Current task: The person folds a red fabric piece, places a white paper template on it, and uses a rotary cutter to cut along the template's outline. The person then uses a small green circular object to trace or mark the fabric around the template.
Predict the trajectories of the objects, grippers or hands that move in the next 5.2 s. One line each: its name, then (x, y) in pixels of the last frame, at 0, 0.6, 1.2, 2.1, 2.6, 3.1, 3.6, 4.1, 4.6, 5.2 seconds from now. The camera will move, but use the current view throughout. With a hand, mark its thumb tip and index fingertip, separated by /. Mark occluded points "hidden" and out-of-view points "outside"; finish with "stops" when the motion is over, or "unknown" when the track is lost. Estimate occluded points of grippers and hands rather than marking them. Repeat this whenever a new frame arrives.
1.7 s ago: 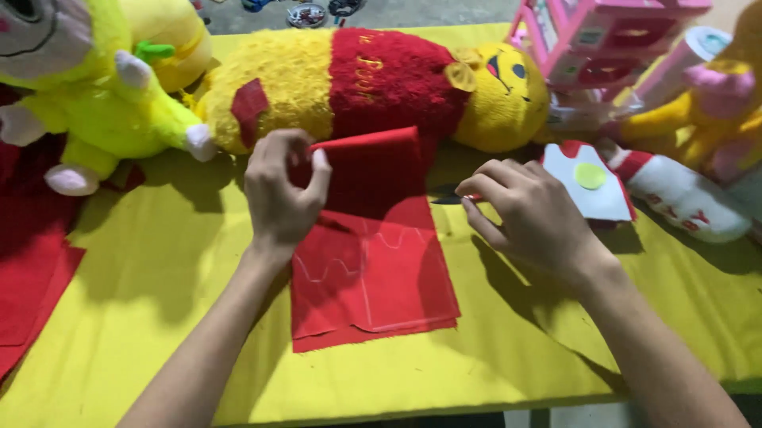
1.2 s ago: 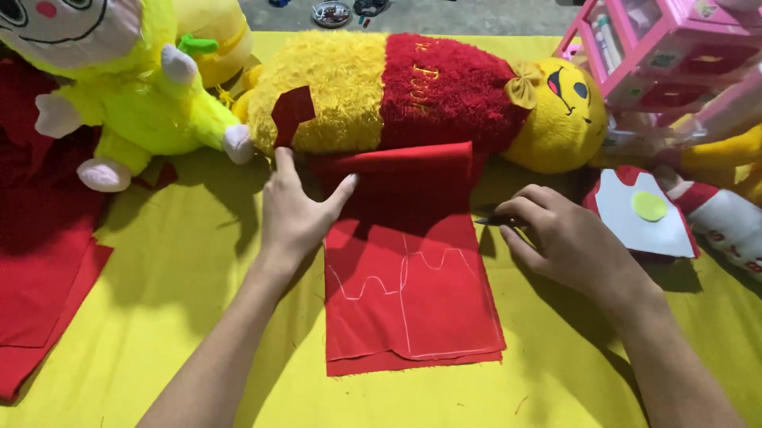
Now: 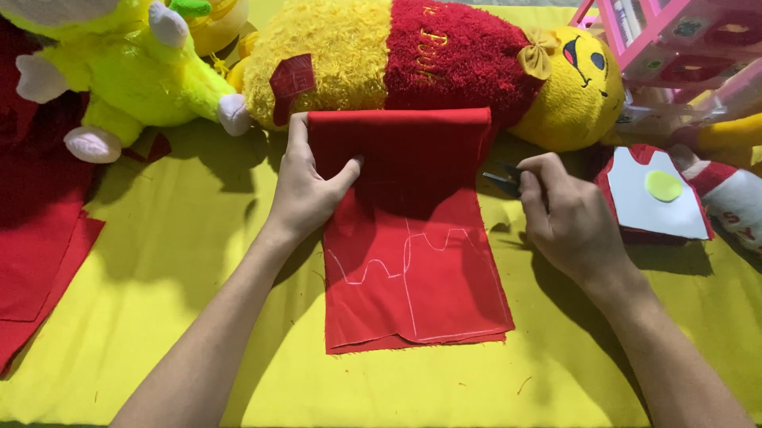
multicolored thread snips: (514, 185) (473, 222) (502, 208) (516, 207) (510, 219) (515, 205) (522, 209) (528, 205) (528, 188) (506, 212)
left hand: (359, 156)/(332, 128) (370, 173)/(337, 125) (348, 158)/(359, 147) (343, 150)/(359, 140) (365, 184)/(370, 147) (340, 147)/(329, 129) (453, 264)/(444, 216) (365, 155)/(327, 161) (339, 165)/(295, 139) (330, 160)/(323, 155)
right hand: (527, 178)/(525, 176) (456, 236)/(459, 203) (477, 211)/(490, 189) (486, 225)/(489, 229) (481, 227)/(477, 210) (495, 212)/(505, 186) (497, 213)/(516, 182) (507, 209)/(520, 191) (496, 208)/(509, 190) (473, 220)/(490, 197)

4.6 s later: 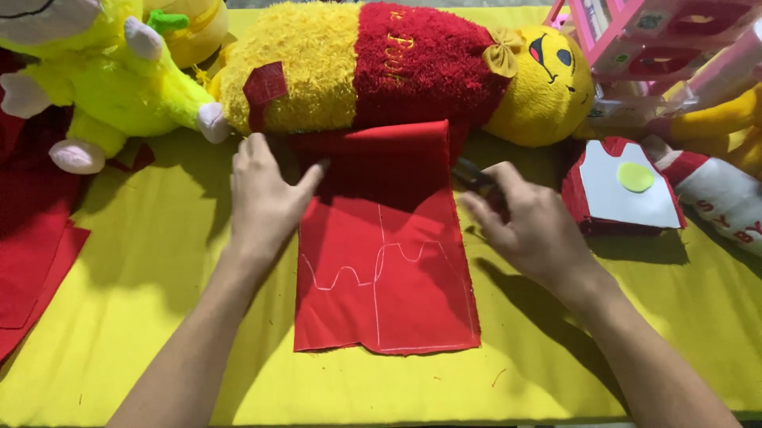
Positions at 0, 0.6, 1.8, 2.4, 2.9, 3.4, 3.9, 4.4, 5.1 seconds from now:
multicolored thread snips: (482, 183) (464, 208) (540, 203) stops
white paper template: (627, 185) (627, 185) (627, 185) (642, 185) (594, 10) (569, 65) (606, 127) (534, 203) (534, 203)
round green tailor's chalk: (635, 177) (635, 177) (625, 170) (663, 141) outside (650, 157) outside hidden hidden
small red fabric cutout: hidden hidden hidden hidden (588, 84) (575, 114) (684, 120) (655, 169) (633, 176)
left hand: (315, 170)/(272, 146) (308, 165)/(301, 160) (573, 238)/(602, 191) (590, 210)/(600, 209) (527, 38)/(522, 38) (534, 96)/(522, 91) (556, 149)/(568, 139) (627, 233)/(651, 175) (600, 228)/(611, 188)
right hand: (467, 205)/(479, 187) (447, 218)/(463, 195) (612, 159)/(627, 140) (662, 125)/(685, 101) outside (579, 123)/(620, 77) (733, 124)/(736, 113) (686, 203)/(688, 194) (647, 211)/(652, 206)

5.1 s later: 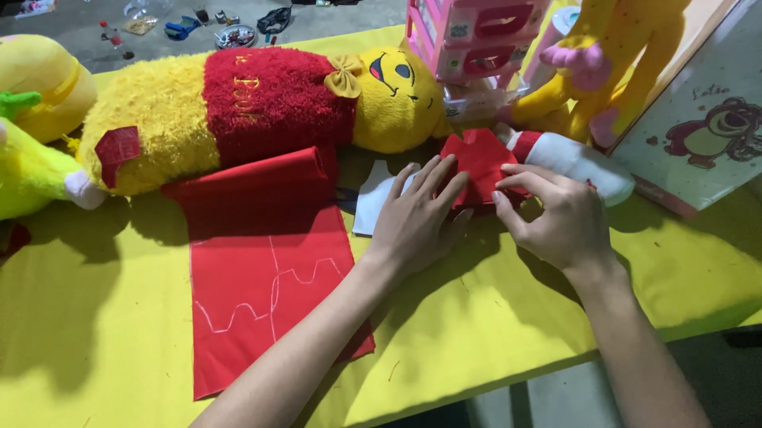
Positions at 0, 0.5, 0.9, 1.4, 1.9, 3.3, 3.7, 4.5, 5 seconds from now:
folded red fabric with chalk outlines: (274, 259) (274, 259) (274, 259) (277, 263) (271, 267) (267, 311) (268, 308) stops
white paper template: (382, 199) (382, 199) (382, 199) (382, 199) (382, 199) (382, 199) (365, 215) (349, 182) (286, 247)
left hand: (467, 214)/(466, 177) (467, 215)/(461, 179) (413, 203)/(412, 168) (222, 228)/(180, 219) (205, 211)/(207, 197) (221, 298)/(152, 223) (298, 248)/(277, 193) (320, 193)/(323, 164) (254, 208)/(274, 183)
right hand: (494, 192)/(498, 187) (490, 191)/(490, 181) (484, 197)/(485, 210) (326, 257)/(346, 242) (291, 193)/(301, 177) (318, 260)/(330, 228) (357, 226)/(372, 201) (369, 132)/(378, 140) (271, 208)/(270, 199)

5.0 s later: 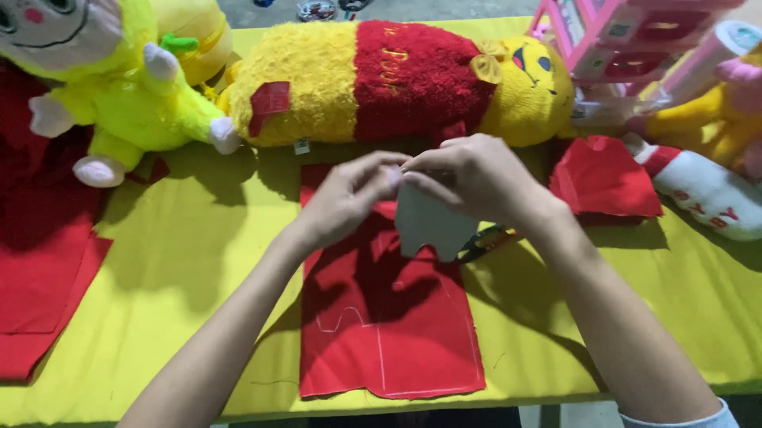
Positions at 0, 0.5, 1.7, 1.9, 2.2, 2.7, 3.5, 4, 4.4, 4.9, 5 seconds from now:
white paper template: (432, 218) (415, 209) (409, 226) (406, 227) (407, 228) (416, 229) stops
left hand: (396, 175)/(413, 155) (375, 184)/(406, 187) (375, 221)/(394, 219) (378, 222)/(395, 215) (382, 226)/(397, 214) (397, 248)/(401, 217) (402, 260)/(407, 224) (401, 261)/(408, 218) stops
right hand: (414, 178)/(410, 170) (436, 187)/(427, 175) (427, 232)/(427, 213) (423, 243)/(429, 217) (425, 257)/(431, 223) (431, 247)/(427, 226) (487, 229)/(489, 205) (453, 230)/(434, 218) (445, 228)/(429, 216) stops

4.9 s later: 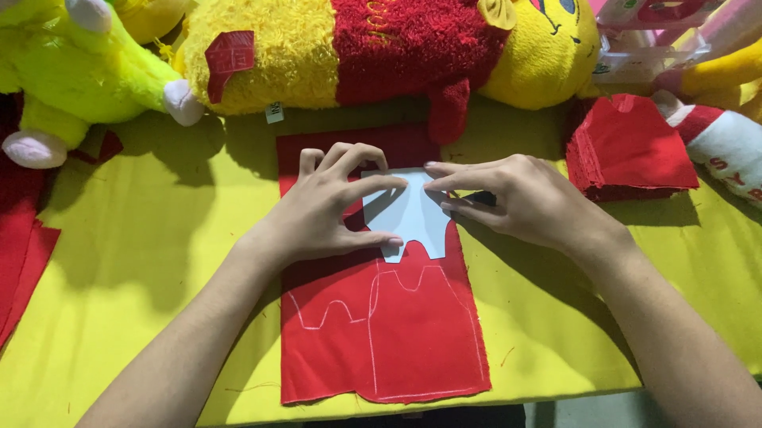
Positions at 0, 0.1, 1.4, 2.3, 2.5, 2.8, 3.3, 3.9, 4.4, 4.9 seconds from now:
left hand: (398, 248)/(404, 190) (398, 244)/(408, 191) (384, 209)/(397, 199) (384, 205)/(390, 182) (383, 201)/(387, 177) (383, 198)/(384, 175) (382, 198)/(382, 176) (392, 221)/(409, 199) (393, 225)/(411, 197) (383, 206)/(408, 188)
right hand: (445, 212)/(427, 192) (446, 211)/(426, 190) (440, 236)/(430, 197) (433, 224)/(421, 180) (431, 220)/(420, 178) stops

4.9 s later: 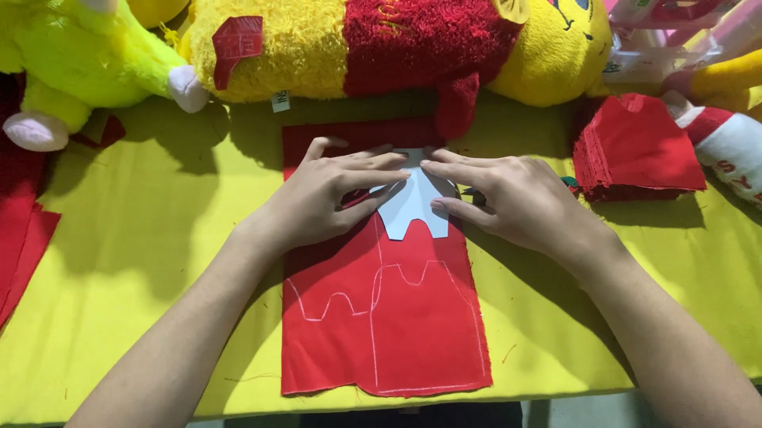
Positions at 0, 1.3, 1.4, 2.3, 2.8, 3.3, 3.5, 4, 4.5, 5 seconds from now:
left hand: (388, 199)/(413, 181) (399, 209)/(418, 187) (399, 210)/(420, 184) (376, 190)/(407, 177) (394, 198)/(410, 185) (408, 217)/(431, 188) (409, 218)/(428, 189) (409, 219)/(428, 190) (411, 217)/(431, 190) (398, 198)/(430, 165)
right hand: (435, 209)/(425, 167) (437, 211)/(431, 164) (435, 211)/(430, 163) (436, 206)/(429, 161) (434, 214)/(429, 161) (438, 218)/(432, 152) (438, 215)/(436, 152) (448, 187)/(439, 150) (472, 146)/(466, 143) (489, 176)/(460, 157)

